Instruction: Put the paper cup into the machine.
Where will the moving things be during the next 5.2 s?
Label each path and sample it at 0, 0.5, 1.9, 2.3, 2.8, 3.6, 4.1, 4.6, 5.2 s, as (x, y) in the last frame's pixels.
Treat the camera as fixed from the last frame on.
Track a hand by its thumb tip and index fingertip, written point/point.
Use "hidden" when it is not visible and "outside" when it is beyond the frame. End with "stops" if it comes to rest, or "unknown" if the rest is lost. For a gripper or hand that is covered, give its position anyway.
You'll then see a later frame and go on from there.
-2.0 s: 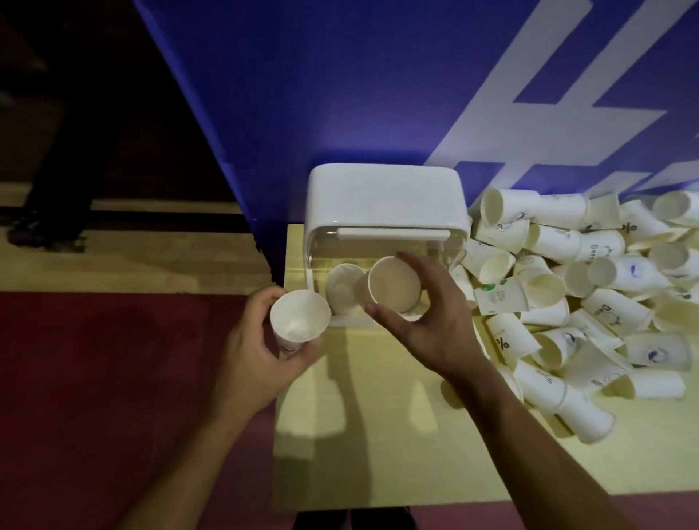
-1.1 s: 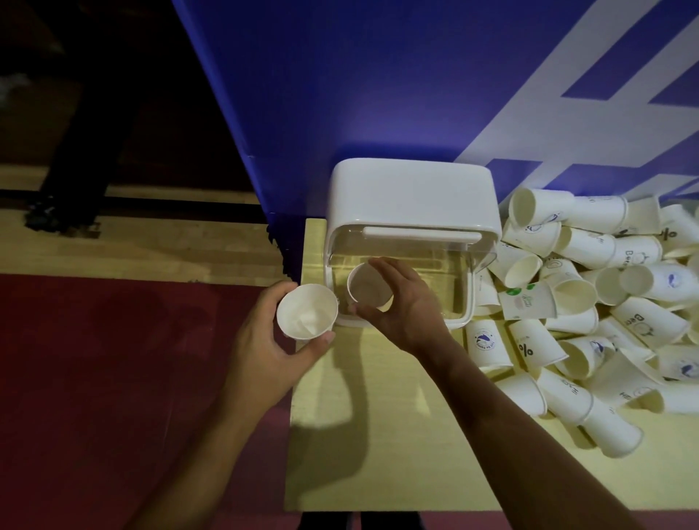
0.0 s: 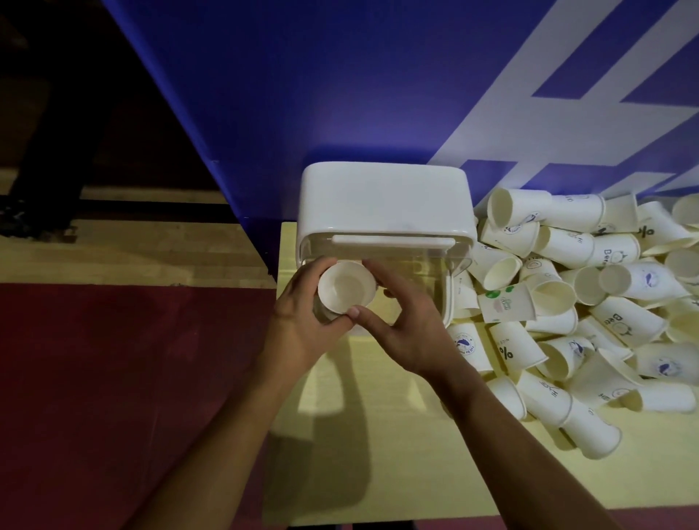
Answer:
paper cup with green print: (507, 303) (507, 303) hidden (536, 295) (537, 288) (309, 335) (287, 317) (284, 308) (273, 311)
paper cup with black drawing: (629, 320) (629, 320) (629, 320) (631, 319) (677, 319) (429, 336) (379, 296) (356, 283) (338, 286)
paper cup with black print: hidden hidden (694, 399) (694, 399) outside outside hidden hidden hidden
left hand: (357, 312)/(334, 262) (353, 325)/(333, 273) (528, 318)/(522, 274) (577, 322)/(545, 270) (587, 315)/(547, 260) (331, 378)/(302, 307) (305, 349)/(274, 295) (303, 339)/(274, 284) (292, 340)/(261, 286)
right hand: (351, 309)/(367, 263) (346, 308)/(363, 268) outside (629, 340)/(651, 309) (654, 335)/(697, 299) (400, 358)/(444, 298) (353, 320)/(388, 265) (332, 306)/(364, 255) (318, 308)/(349, 262)

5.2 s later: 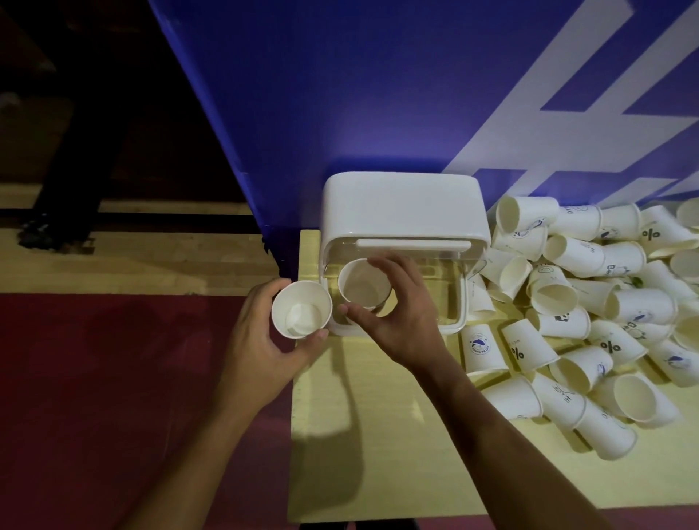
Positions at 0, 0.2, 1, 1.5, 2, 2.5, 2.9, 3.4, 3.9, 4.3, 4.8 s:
paper cup with green print: (301, 310) (302, 310) (327, 292) (367, 287) (359, 296) (366, 297) (359, 294) stops
white printed paper cup: (552, 290) (552, 290) (552, 290) (552, 290) (552, 290) (552, 290) (552, 290) (552, 290) (557, 283) (585, 271) (611, 270)
paper cup with percent sign: (687, 266) (687, 266) (687, 266) (687, 266) (687, 266) (687, 266) (687, 266) (687, 266) (685, 268) (669, 272) outside
left hand: (325, 334)/(294, 285) (325, 334)/(296, 286) (354, 315)/(321, 267) (396, 310)/(367, 259) (382, 317)/(357, 272) (413, 325)/(375, 283) (585, 312)/(555, 262) (621, 289)/(608, 246) (580, 297)/(570, 257) (600, 274)/(586, 238) (612, 276)/(585, 240)
right hand: (345, 306)/(373, 263) (346, 307)/(378, 266) (348, 318)/(387, 265) (396, 332)/(429, 285) (418, 334)/(448, 289) (493, 351)/(526, 308) (608, 329)/(642, 294) outside (685, 288)/outside (687, 288)/(696, 256) outside

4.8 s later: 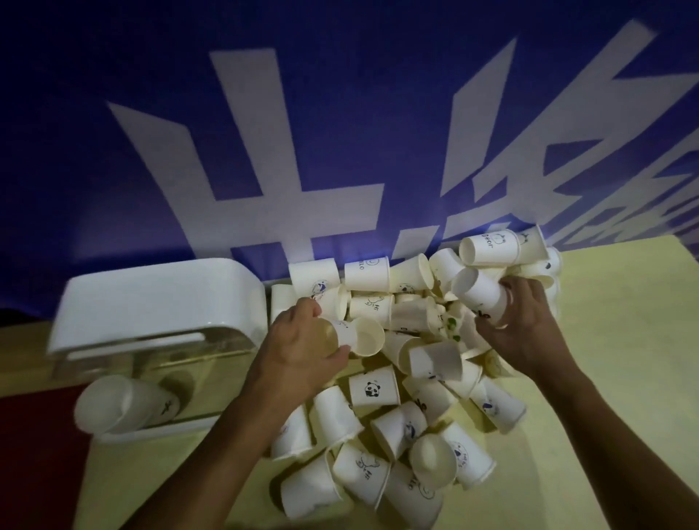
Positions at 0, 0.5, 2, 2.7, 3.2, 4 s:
white printed paper cup: (358, 337) (141, 403) (94, 410) (4, 433) hidden hidden
paper cup with percent sign: (481, 293) (271, 322) (121, 394) (48, 406) (75, 412) (91, 407)
left hand: (349, 347)/(321, 311) (165, 418)/(145, 364) (131, 421)/(106, 382) outside/(28, 390) (41, 414)/(60, 391) (65, 413)/(80, 386)
right hand: (479, 328)/(501, 288) (269, 356)/(285, 292) (91, 435)/(118, 357) (8, 455)/(54, 367) (34, 462)/(87, 378) (52, 450)/(95, 374)

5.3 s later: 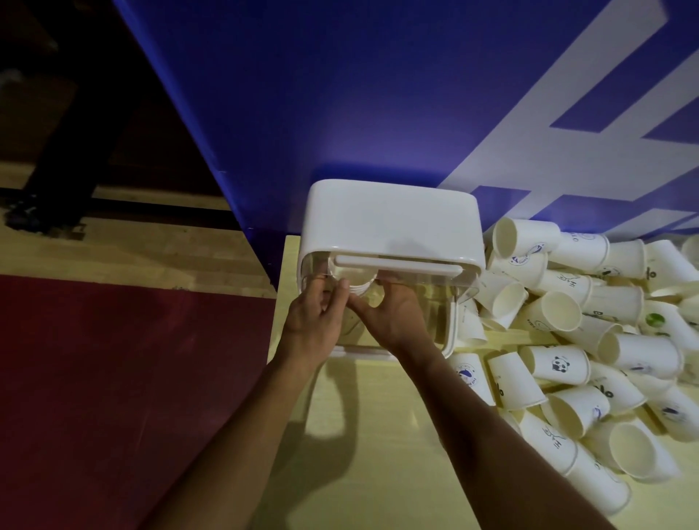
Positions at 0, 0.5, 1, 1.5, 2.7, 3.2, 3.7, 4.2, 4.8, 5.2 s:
paper cup with blue logo: (640, 354) (640, 354) (640, 354) (640, 354) (542, 323) (385, 324) (341, 321) (344, 324) (335, 321) hidden
white paper cup: hidden outside outside outside outside (603, 314) (456, 327) (420, 324) (367, 314) (351, 317)
left hand: (343, 279)/(346, 282) (344, 285)/(345, 274) (372, 332)/(353, 309) (670, 360)/(652, 310) (587, 332)/(539, 294) (421, 344)/(376, 303) (365, 339)/(333, 303) (362, 347)/(339, 302) (321, 320)/(318, 290) (323, 306)/(333, 308)
right hand: (338, 285)/(366, 281) (339, 288)/(361, 286) (485, 358)/(497, 319) outside outside (588, 328)/(635, 293) (445, 357)/(474, 299) (408, 349)/(433, 300) (351, 339)/(380, 288) (332, 340)/(359, 294)

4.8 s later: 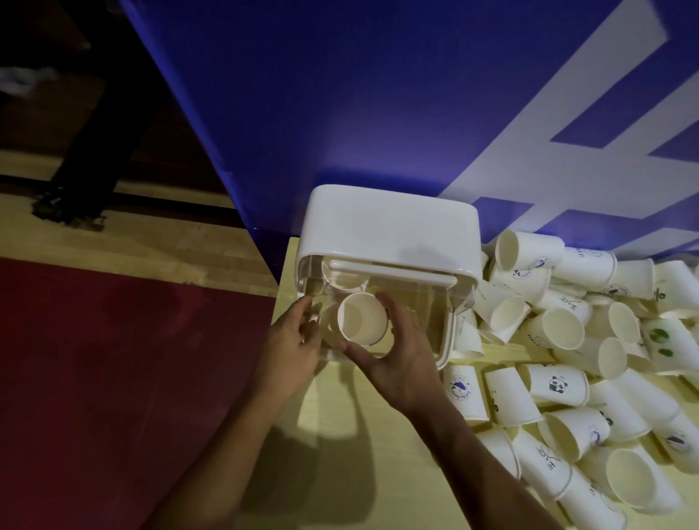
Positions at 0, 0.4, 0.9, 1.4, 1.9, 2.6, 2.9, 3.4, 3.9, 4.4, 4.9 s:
white paper cup: (360, 319) (347, 322) (342, 326) (337, 323) (337, 323) (337, 323) (337, 323) (337, 323) (337, 323) hidden hidden
white paper cup: (598, 356) (598, 356) (598, 356) (598, 356) (598, 356) (601, 361) (612, 354) (610, 341) (421, 347) (334, 323) (338, 326)
paper cup with green leaves: (670, 344) (670, 344) (670, 344) (670, 344) (670, 344) (670, 344) (672, 346) (698, 340) (544, 334) (450, 336) (424, 334)
left hand: (316, 323)/(314, 293) (319, 309)/(329, 312) (318, 316)/(330, 306) (331, 329)/(333, 305) (624, 341)/(615, 301) (609, 381)/(626, 339) (621, 371)/(627, 332) (640, 372)/(621, 311) (446, 375)/(422, 315) (354, 342)/(328, 304) (355, 347)/(334, 307)
right hand: (341, 343)/(374, 294) (324, 343)/(355, 299) (320, 346)/(348, 309) (363, 355)/(395, 309) (634, 357)/(649, 326) outside (664, 366)/(694, 361) (692, 358)/outside (536, 354)/(567, 310) (438, 357)/(461, 310) (410, 358)/(438, 309)

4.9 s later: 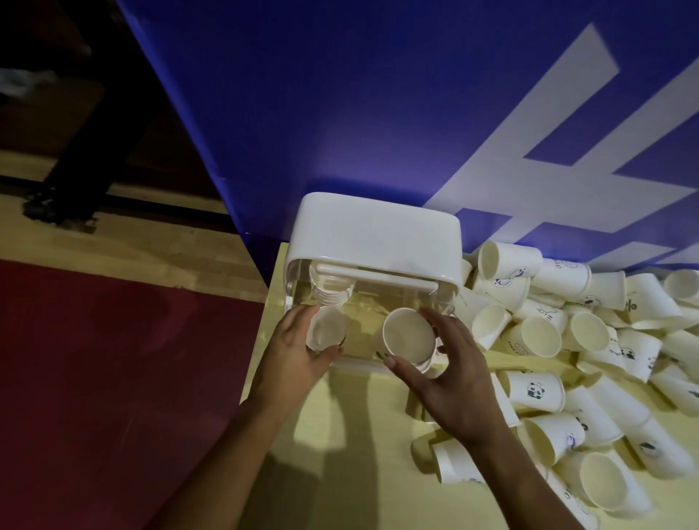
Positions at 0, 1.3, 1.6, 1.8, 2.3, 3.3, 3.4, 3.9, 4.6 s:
paper cup with green leaves: (405, 337) (333, 328) (330, 328) (330, 329) (330, 331) (330, 331) (330, 331) (330, 331) hidden
white paper cup: (535, 337) (535, 337) (535, 337) (535, 337) (535, 337) (550, 331) (548, 329) (511, 333) (368, 346)
white paper cup: (585, 332) (585, 332) (585, 332) (585, 332) (585, 332) (585, 332) (581, 332) (592, 332) (460, 332)
left hand: (340, 350)/(321, 310) (308, 325)/(323, 311) (303, 326)/(315, 312) (305, 326)/(315, 311) (477, 351)/(470, 322) (582, 360)/(558, 306) (584, 355)/(552, 301) (545, 360)/(515, 306) (396, 374)/(366, 314)
right hand: (390, 358)/(419, 313) (311, 347)/(343, 306) (310, 347)/(340, 304) (310, 351)/(339, 303) (469, 355)/(479, 333) (610, 353)/(631, 330) (589, 350)/(612, 321) (585, 346)/(621, 317) (446, 353)/(479, 310)

